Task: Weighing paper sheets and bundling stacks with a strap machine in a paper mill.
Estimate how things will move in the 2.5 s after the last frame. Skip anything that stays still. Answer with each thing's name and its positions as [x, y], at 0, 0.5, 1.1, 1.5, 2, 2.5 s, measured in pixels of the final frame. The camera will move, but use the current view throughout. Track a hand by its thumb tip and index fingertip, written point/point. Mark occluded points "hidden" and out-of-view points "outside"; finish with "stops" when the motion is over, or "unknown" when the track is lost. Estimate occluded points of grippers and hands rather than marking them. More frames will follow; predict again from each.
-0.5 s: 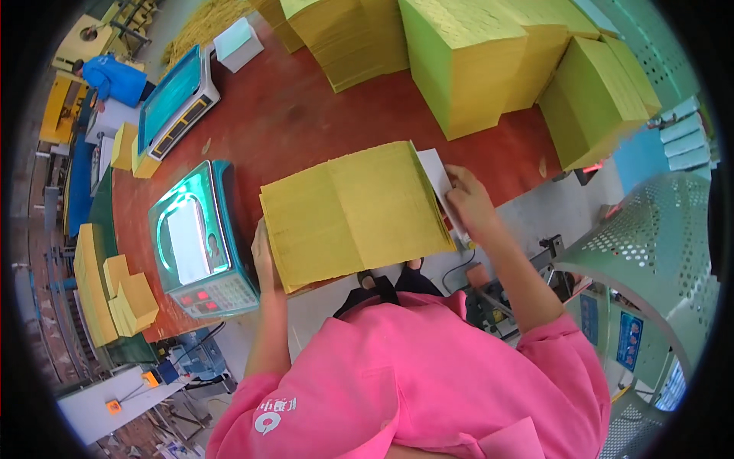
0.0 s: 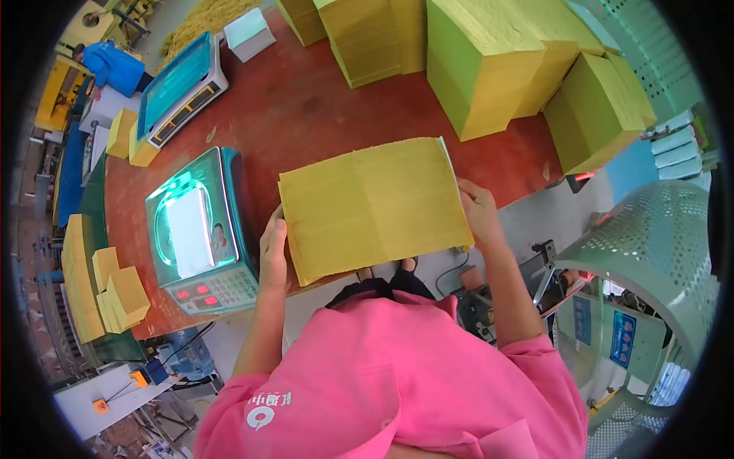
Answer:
stack of yellow paper sheets: [374, 209] [375, 206] [377, 206] [377, 206] [358, 175] [354, 172]
white paper card: [454, 184] [456, 183] [458, 183] [460, 182] [448, 128] hidden
left hand: [283, 222]/[293, 201] [327, 298]/[291, 208] [326, 279]/[292, 209] [282, 209]/[299, 205] [277, 212]/[285, 196] [278, 213]/[289, 206]
right hand: [451, 190]/[441, 183] [472, 173]/[453, 177] [469, 175]/[452, 180] [465, 175]/[449, 179] [449, 174]/[437, 152] [443, 174]/[439, 154]

